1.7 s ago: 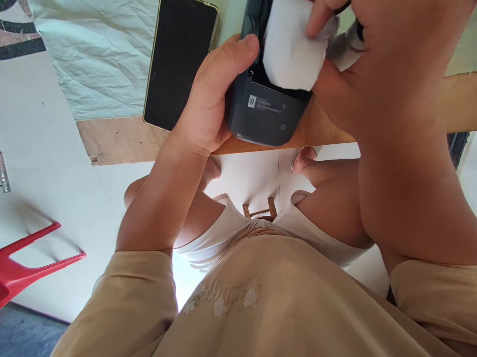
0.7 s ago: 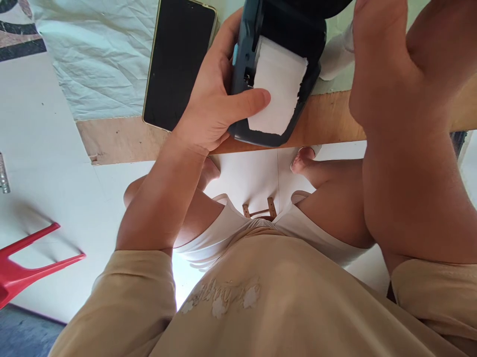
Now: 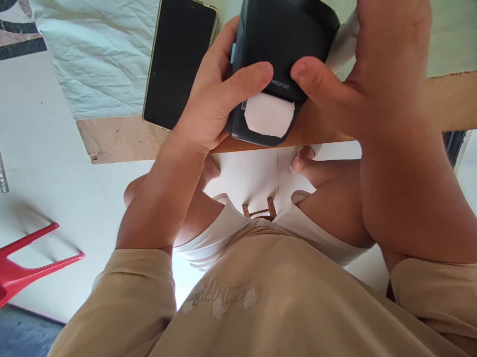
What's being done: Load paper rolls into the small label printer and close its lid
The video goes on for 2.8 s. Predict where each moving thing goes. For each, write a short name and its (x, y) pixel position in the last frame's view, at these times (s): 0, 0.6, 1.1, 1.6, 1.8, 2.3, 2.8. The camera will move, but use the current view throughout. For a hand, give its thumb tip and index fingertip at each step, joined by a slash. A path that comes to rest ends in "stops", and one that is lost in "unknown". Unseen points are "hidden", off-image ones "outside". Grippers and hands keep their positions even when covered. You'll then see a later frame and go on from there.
white paper roll with rounded end: (268, 112) (271, 107) (272, 108) (269, 111) (266, 111) (275, 89) (284, 65)
left hand: (270, 63)/(279, 23) (271, 65)/(278, 41) (246, 28)/(286, 34) (239, 27)/(279, 37) (242, 23)/(278, 39) (246, 17)/(281, 34) (251, 29)/(285, 36)
right hand: (309, 70)/outside (295, 77)/(302, 2) (302, 74)/(303, 14) (299, 76)/(308, 0) (290, 99)/(304, 3) (333, 64)/outside unknown

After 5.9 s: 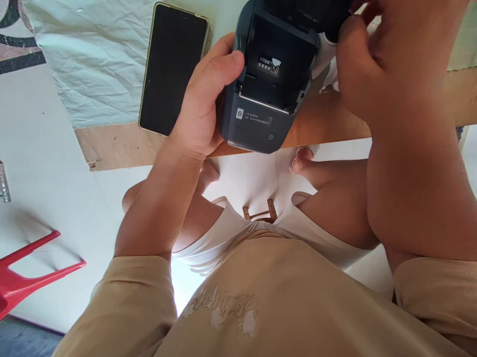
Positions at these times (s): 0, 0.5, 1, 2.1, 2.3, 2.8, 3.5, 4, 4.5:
white paper roll with black core and torn end: (326, 50) (338, 42) (357, 23) (366, 15) (364, 16) (359, 22) (349, 32) stops
left hand: (243, 51)/(276, 48) (242, 49)/(275, 48) (244, 48)/(282, 48) (244, 46)/(283, 50) (242, 47)/(281, 49) (243, 48)/(266, 53) (241, 46)/(274, 54) (242, 49)/(267, 52) (239, 50)/(263, 49)
right hand: (359, 33)/(341, 8) (342, 67)/(332, 20) (351, 51)/(344, 16) (360, 44)/(356, 18) (358, 42)/(353, 23) (346, 47)/(347, 25) (338, 55)/(340, 34) (339, 59)/(337, 32) (345, 59)/(340, 35)

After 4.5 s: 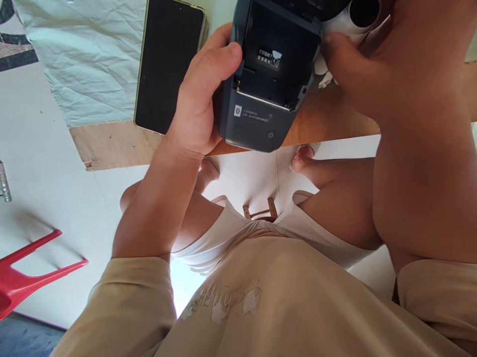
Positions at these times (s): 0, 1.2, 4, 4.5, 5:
dark label printer: (268, 72) (269, 72) (267, 68) (268, 73) (259, 77)
white paper roll with black core and torn end: (354, 20) (355, 18) hidden (341, 15) (364, 29)
left hand: (237, 41)/(262, 39) (237, 35)/(261, 43) (240, 38)/(258, 38) (240, 38)/(258, 43) (234, 44)/(246, 54)
right hand: (351, 50)/(345, 25) (355, 44)/(358, 1) unknown

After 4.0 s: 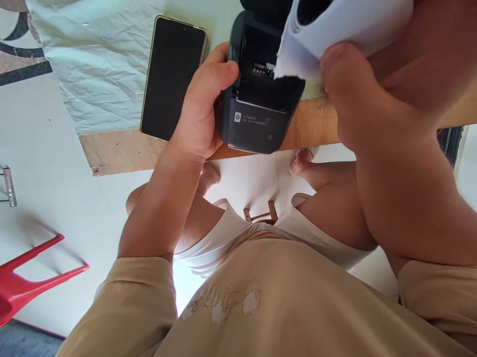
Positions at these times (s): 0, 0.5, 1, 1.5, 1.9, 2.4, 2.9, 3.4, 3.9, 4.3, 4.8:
dark label printer: (261, 83) (261, 87) (254, 91) stops
white paper roll with black core and torn end: hidden (321, 41) (341, 53) (287, 41) (286, 41) (276, 41) (273, 56) (292, 35) (269, 57) (269, 61) (262, 71)
left hand: (236, 59)/(251, 60) (236, 59)/(252, 64) (231, 64)/(241, 73) (233, 60)/(245, 66) (231, 62)/(241, 68) (230, 62)/(245, 56) (231, 62)/(256, 59) (227, 67)/(240, 61) (230, 69)/(240, 55) (231, 65)/(242, 65) (233, 67)/(242, 63)

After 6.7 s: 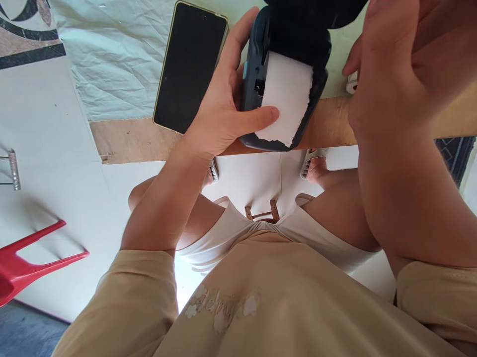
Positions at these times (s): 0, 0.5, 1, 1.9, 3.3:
dark label printer: (285, 77) (287, 72) (285, 72) (289, 67) (291, 79)
white paper roll with black core and torn end: (288, 84) (280, 120) (275, 127) (277, 116) (288, 89)
left hand: (277, 99)/(289, 13) (280, 115)/(284, 6) (275, 81)/(276, 37) (241, 24)/(306, 17) (278, 57)/(301, 22)

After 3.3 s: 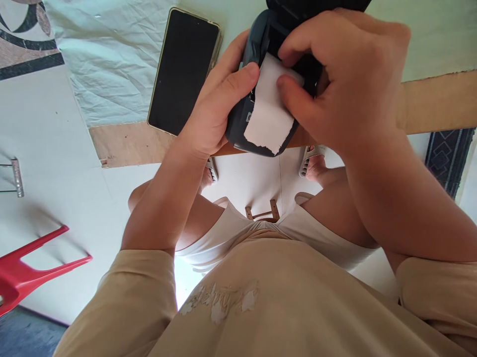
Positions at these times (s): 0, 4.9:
left hand: (259, 60)/(279, 26) (253, 60)/(277, 39)
right hand: (290, 87)/(287, 61) (346, 33)/outside

